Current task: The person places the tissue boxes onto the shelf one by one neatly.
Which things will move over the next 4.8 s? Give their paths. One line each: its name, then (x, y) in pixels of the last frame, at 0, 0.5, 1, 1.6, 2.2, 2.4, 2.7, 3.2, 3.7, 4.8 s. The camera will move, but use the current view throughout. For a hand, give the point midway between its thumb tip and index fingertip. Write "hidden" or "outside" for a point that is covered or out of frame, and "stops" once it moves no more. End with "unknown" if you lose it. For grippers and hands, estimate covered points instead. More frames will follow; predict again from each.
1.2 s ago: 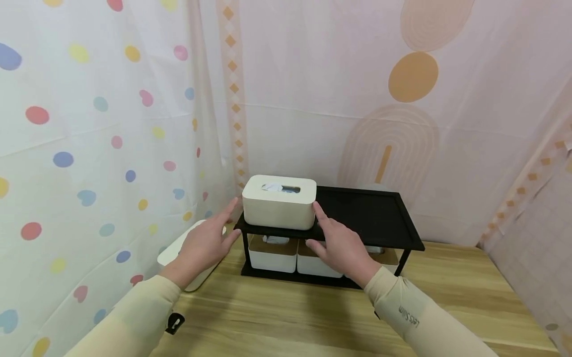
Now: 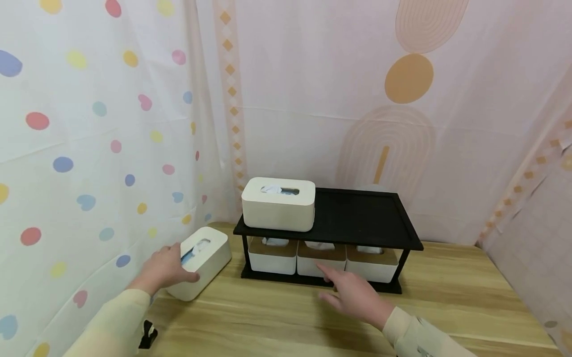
white tissue box: (199, 262) (215, 303) (300, 312) (324, 313) (324, 313) (327, 309) (333, 298) (347, 268) (355, 240) hidden
left hand: (177, 261) (190, 297) (264, 299) (273, 302) (273, 303) (275, 300) (278, 289) (288, 261) (299, 233) unknown
right hand: (303, 279) (296, 304) (326, 306) (351, 307) (350, 307) (353, 303) (362, 292) (378, 268) (384, 240) unknown

